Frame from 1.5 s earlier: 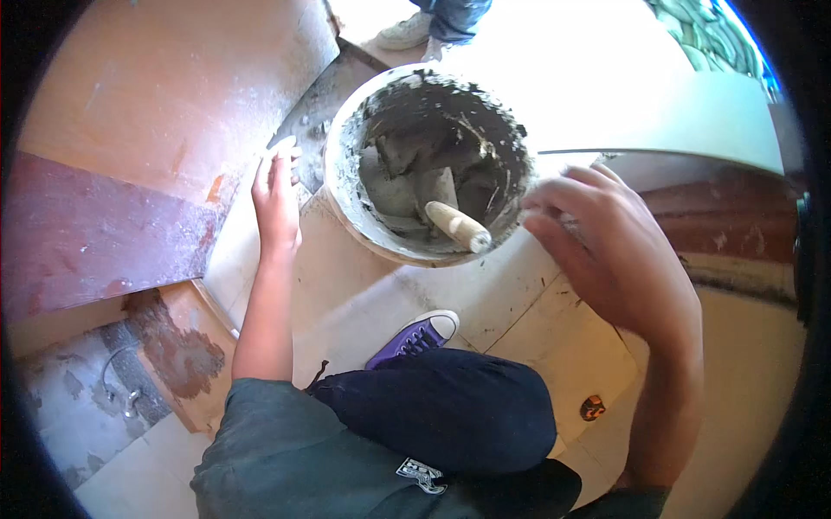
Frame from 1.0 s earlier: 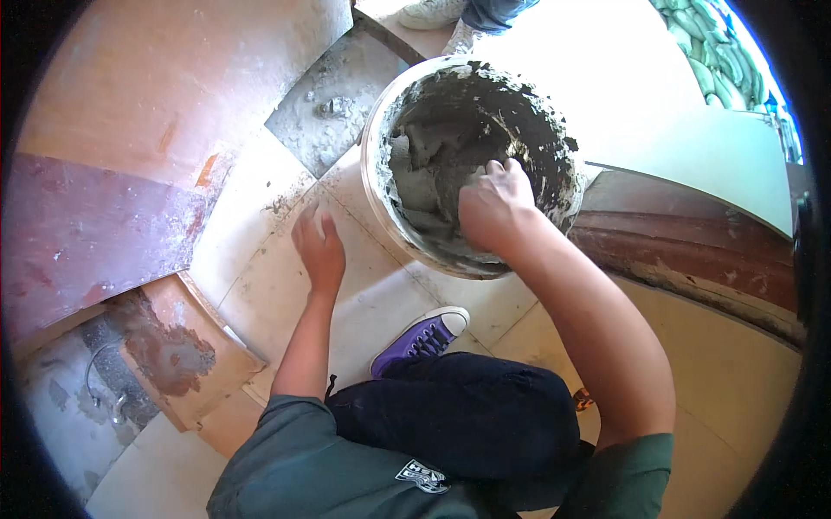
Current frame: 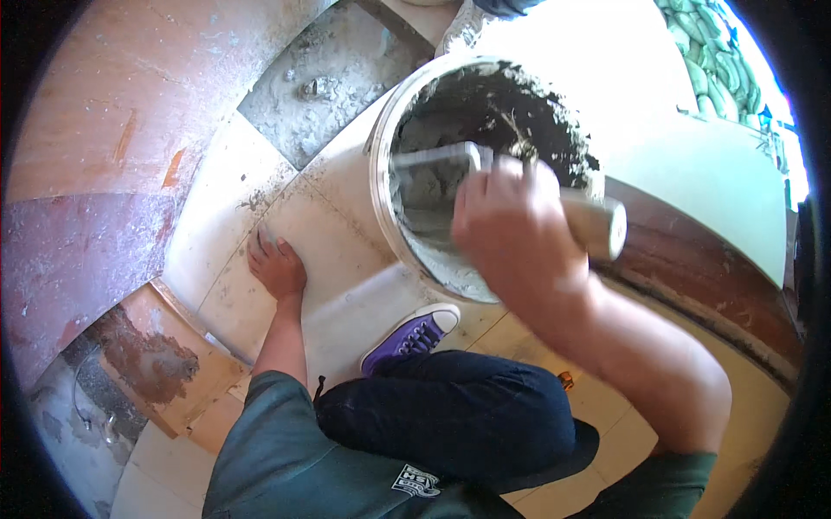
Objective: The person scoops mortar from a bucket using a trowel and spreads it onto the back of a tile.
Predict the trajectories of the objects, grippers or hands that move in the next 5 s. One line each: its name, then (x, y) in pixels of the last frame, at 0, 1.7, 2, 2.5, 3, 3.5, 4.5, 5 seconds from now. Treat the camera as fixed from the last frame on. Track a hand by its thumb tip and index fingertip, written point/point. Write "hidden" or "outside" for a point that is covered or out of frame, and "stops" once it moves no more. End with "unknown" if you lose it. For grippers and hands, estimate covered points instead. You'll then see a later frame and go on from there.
wooden-handled trowel: (500, 182) (460, 212) (462, 232) (463, 228) (531, 242) (603, 285) (524, 273) (577, 338)
white mortar bucket: (480, 175) (480, 175) (480, 175) (480, 175) (480, 175) (470, 175) (568, 254) (573, 254)
left hand: (280, 242)/(258, 229) (280, 243)/(260, 229) (277, 244)/(259, 229) (277, 243)/(258, 229) (274, 243)/(256, 228) (291, 88)/(318, 81) (490, 122)/(497, 117) (510, 119)/(510, 111)
right hand: (497, 206)/(500, 198) (458, 211)/(482, 227) (443, 202)/(454, 234) (455, 199)/(455, 232) (556, 246)/(552, 289) (617, 328)/(607, 316) (538, 311)/(541, 302) (563, 373)/(567, 365)

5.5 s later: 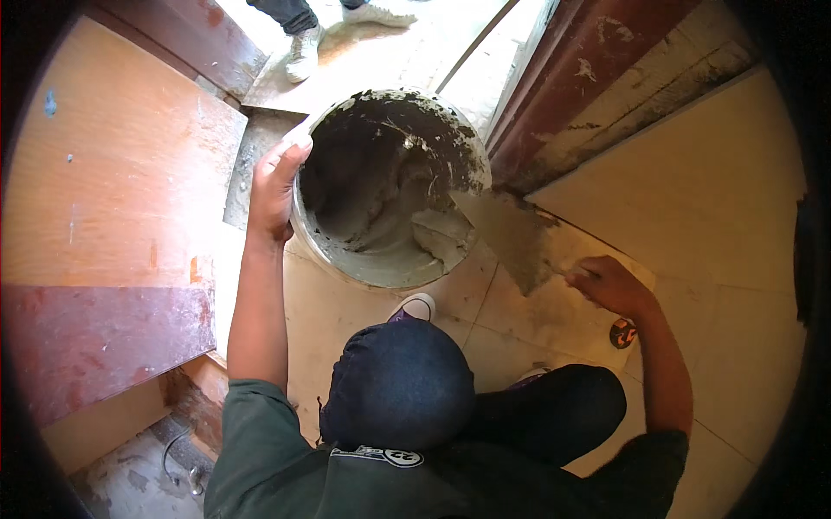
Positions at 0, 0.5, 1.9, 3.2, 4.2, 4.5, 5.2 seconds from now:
wooden-handled trowel: (532, 253) (492, 182) (525, 247) (466, 242) (439, 238) (439, 212) (359, 189)
white mortar bucket: (390, 188) (386, 188) (392, 183) (412, 203) (395, 173) (376, 181) (316, 191)
left hand: (304, 143)/(321, 128) (314, 138)/(327, 123) (290, 142)/(316, 132) (409, 193)/(394, 157) (309, 146)/(323, 132) (281, 145)/(303, 135) (240, 173)/(267, 163)
right hand: (573, 275)/(588, 287) (541, 259)/(552, 226) (559, 288)/(564, 290) (492, 263)/(502, 261) (480, 258)/(491, 253) (487, 244)/(497, 237) (412, 221)/(421, 203)

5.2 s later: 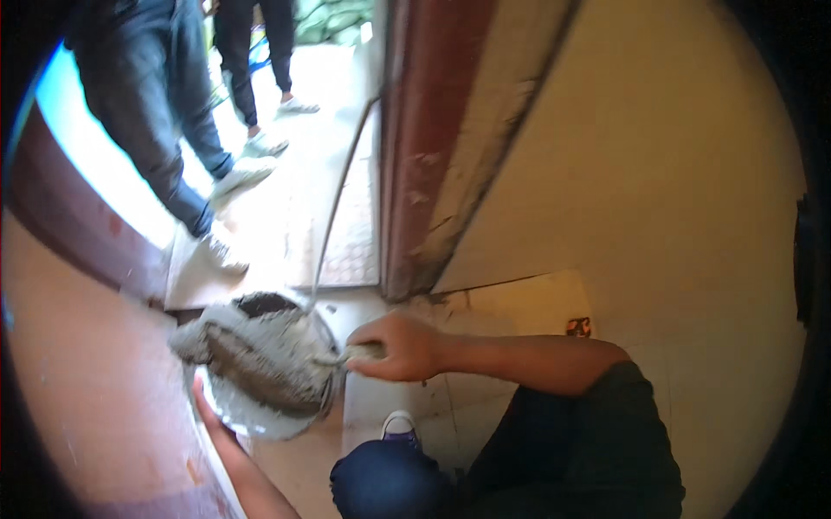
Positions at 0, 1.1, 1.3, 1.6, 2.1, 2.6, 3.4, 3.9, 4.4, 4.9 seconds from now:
wooden-handled trowel: (305, 357) (317, 358) (308, 373) (266, 357) (296, 372) hidden hidden hidden hidden hidden
large mortar-backed tile: (623, 130) (623, 130) (623, 130) (623, 130) (623, 130) (623, 130) (623, 130) (664, 200) (667, 203) (664, 212)
left hand: (196, 372)/(214, 357) (195, 421)/(188, 411) (213, 438)/(204, 428) (204, 441)/(199, 434) (177, 396)/(160, 373) (229, 370)/(198, 323) (682, 178)/(637, 188) (636, 104)/(560, 153) (646, 119)/(607, 134) (644, 153)/(609, 152)
right hand: (359, 364)/(359, 345) (357, 355)/(367, 345) (345, 365)/(360, 351) (301, 349)/(303, 341) (280, 405)/(270, 400) (258, 414)/(254, 402) (720, 210)/(699, 212) (707, 186)/(681, 199) (694, 195)/(672, 207) (692, 205)/(676, 208)

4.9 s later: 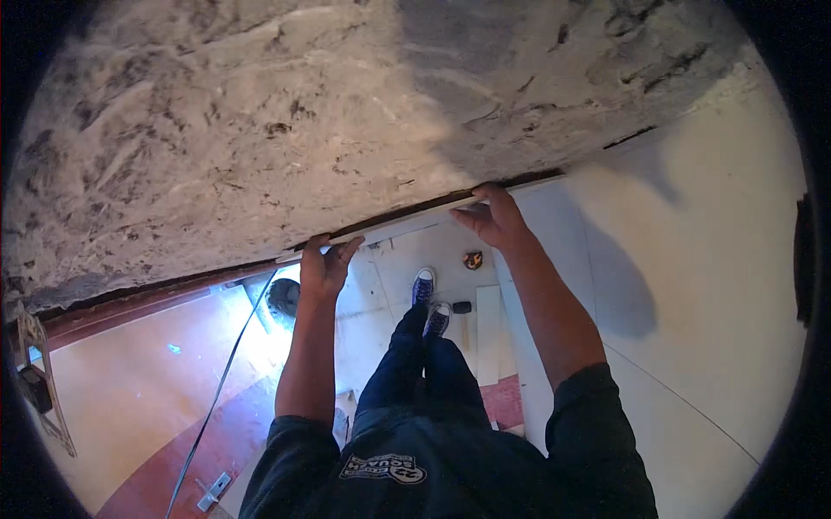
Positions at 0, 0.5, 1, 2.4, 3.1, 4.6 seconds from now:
large mortar-backed tile: (415, 221) (419, 223) (431, 242) (443, 326) (433, 325) (435, 312)
left hand: (339, 232)/(340, 218) (338, 238)/(339, 225) (345, 266)/(347, 251) (361, 371)/(361, 355) (355, 361)/(355, 347) (372, 373)/(376, 366)
right hand: (480, 188)/(475, 185) (485, 193)/(479, 192) (496, 218)/(488, 214) (494, 356)/(489, 341) (464, 350)/(464, 338) (466, 361)/(470, 352)

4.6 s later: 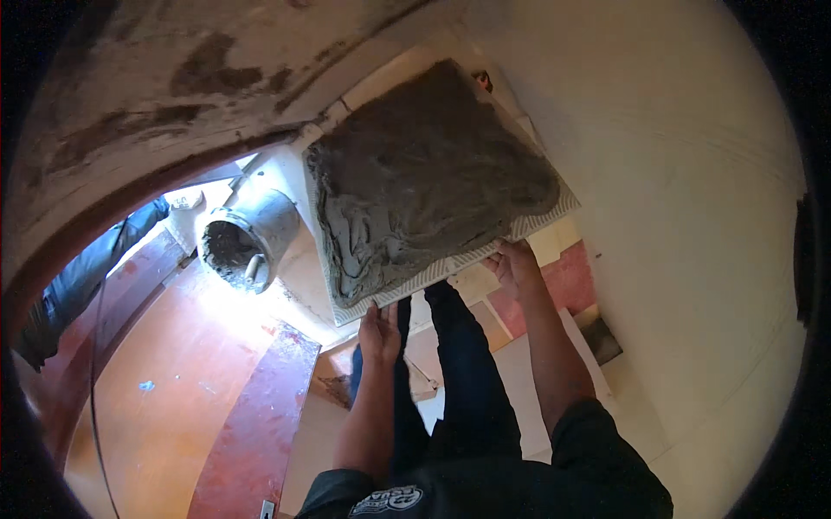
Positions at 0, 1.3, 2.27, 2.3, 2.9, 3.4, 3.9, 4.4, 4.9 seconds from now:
wooden-handled trowel: (252, 267) (252, 267) (252, 267) (252, 267) (254, 267) (237, 257) (219, 222) (247, 228) (267, 256)
large mortar-backed tile: (422, 188) (435, 146) (399, 188) stops
left hand: (370, 304)/(372, 292) (442, 276)/(445, 274) (242, 309)/(250, 289) (246, 318)/(251, 299) (293, 300)/(290, 304) (300, 291)/(294, 299) stops
right hand: (495, 241)/(494, 225) (529, 227)/(525, 217) (426, 168)/(430, 163) (380, 179)/(385, 172) (239, 272)/(243, 260) (228, 260)/(231, 256) (223, 231)/(223, 225) (251, 238)/(252, 232) (252, 267)/(262, 266)

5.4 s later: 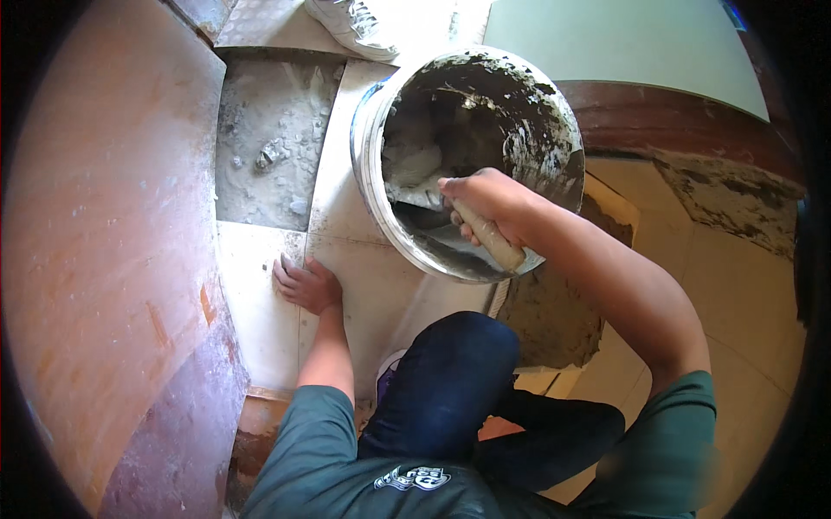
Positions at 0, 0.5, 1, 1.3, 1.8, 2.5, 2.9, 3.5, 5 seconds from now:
wooden-handled trowel: (454, 208) (459, 195) (495, 211) (553, 245) (632, 337) (578, 356) (572, 342) (594, 331) (562, 373)
left hand: (307, 259)/(282, 257) (308, 258)/(281, 257) (307, 259)/(280, 258) (304, 255)/(278, 254) (266, 245)/(247, 245) (577, 319)/(574, 257) (584, 302)/(595, 288) (577, 287)/(578, 275) (562, 280)/(560, 270)
right hand: (437, 184)/(446, 208) (450, 177)/(459, 202) (500, 203)/(503, 224) (572, 262)/(563, 273) (622, 366)/(630, 356) (565, 371)/(567, 372) (567, 359)/(573, 358) (596, 334)/(593, 345) (568, 379)/(555, 389)

